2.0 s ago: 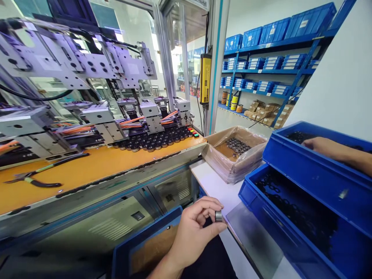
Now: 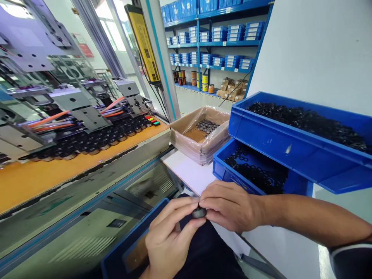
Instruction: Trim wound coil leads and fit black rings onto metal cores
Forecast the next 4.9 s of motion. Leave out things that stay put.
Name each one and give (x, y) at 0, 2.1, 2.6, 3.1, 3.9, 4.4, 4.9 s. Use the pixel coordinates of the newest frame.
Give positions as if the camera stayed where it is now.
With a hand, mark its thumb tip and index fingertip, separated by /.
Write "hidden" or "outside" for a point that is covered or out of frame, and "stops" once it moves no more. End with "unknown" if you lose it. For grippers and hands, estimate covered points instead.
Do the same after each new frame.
silver metal core: hidden hidden hidden hidden (177, 208) (185, 209) (187, 208)
black plastic ring: hidden hidden hidden hidden (192, 198) (193, 211) (191, 208)
left hand: (202, 217)/(199, 207) (211, 138)/(209, 136) unknown

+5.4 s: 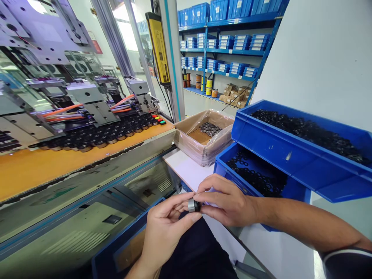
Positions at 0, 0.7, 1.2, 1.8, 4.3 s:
silver metal core: (191, 205) (192, 206) (191, 207) (191, 208) (160, 202)
left hand: (198, 214)/(194, 194) (199, 215)/(197, 195) (199, 215)/(196, 195) (199, 218)/(196, 196) (171, 209)/(164, 194)

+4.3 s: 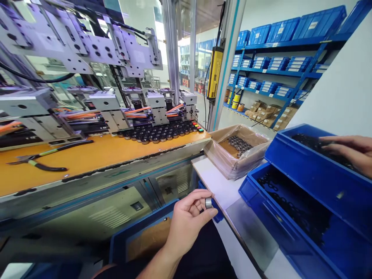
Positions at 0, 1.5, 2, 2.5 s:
silver metal core: (208, 203) (235, 215) (237, 216) (239, 213)
black plastic ring: hidden (242, 214) (239, 211) (239, 208)
left hand: (217, 212)/(212, 197) (241, 223)/(236, 204) (235, 220)/(237, 212) (232, 212)/(234, 195)

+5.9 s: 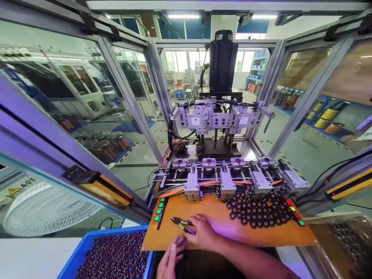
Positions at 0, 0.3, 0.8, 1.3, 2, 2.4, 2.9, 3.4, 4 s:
cutting pliers with black and green handles: (184, 225) (183, 235) (198, 231) (208, 175) (187, 152) (187, 155) (186, 156) (184, 156) (215, 151)
left hand: (173, 243)/(182, 237) (182, 235)/(190, 226) (191, 236)/(206, 227) (196, 226)/(195, 220) (192, 221)/(194, 218) (191, 219)/(192, 216) (192, 220)/(193, 216) stops
right hand: (187, 237)/(185, 226) (186, 257)/(185, 232) (206, 230)/(202, 246) (211, 183)/(201, 178) (177, 156)/(183, 157) (177, 158)/(180, 160) (178, 158)/(180, 161) (176, 158)/(179, 158) (208, 153)/(212, 156)

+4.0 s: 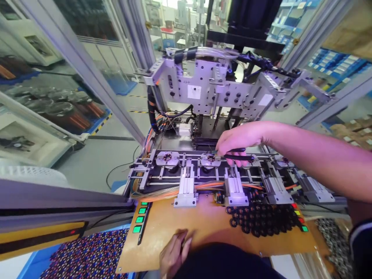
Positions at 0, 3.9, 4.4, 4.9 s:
cutting pliers with black and green handles: (230, 155) hidden hidden (205, 224)
right hand: (219, 159)/(225, 163) (270, 234)/(252, 209) unknown

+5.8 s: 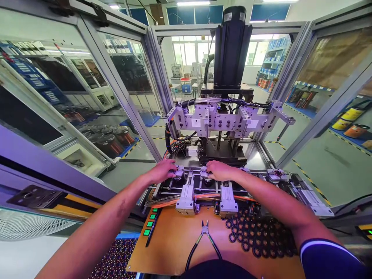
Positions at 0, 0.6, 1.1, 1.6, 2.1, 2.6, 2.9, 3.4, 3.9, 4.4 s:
copper-wound stator coil: (176, 168) (168, 192) (149, 234) (143, 242) (147, 255) outside outside outside outside outside
copper-wound stator coil: (208, 170) (208, 170) (207, 171) (196, 190) (197, 240) (185, 254) (183, 255) (185, 254) stops
left hand: (177, 173)/(178, 168) (168, 198)/(168, 197) (157, 238)/(131, 237) (152, 244)/(124, 236) (153, 255)/(127, 235) (147, 277)/(112, 261) outside/(102, 273) outside outside (146, 277)/(117, 277)
right hand: (206, 177)/(204, 172) (206, 176)/(205, 171) (204, 176)/(203, 171) (198, 193)/(198, 195) (200, 246)/(197, 249) (186, 261)/(185, 262) (183, 263)/(183, 262) (185, 262)/(184, 261) stops

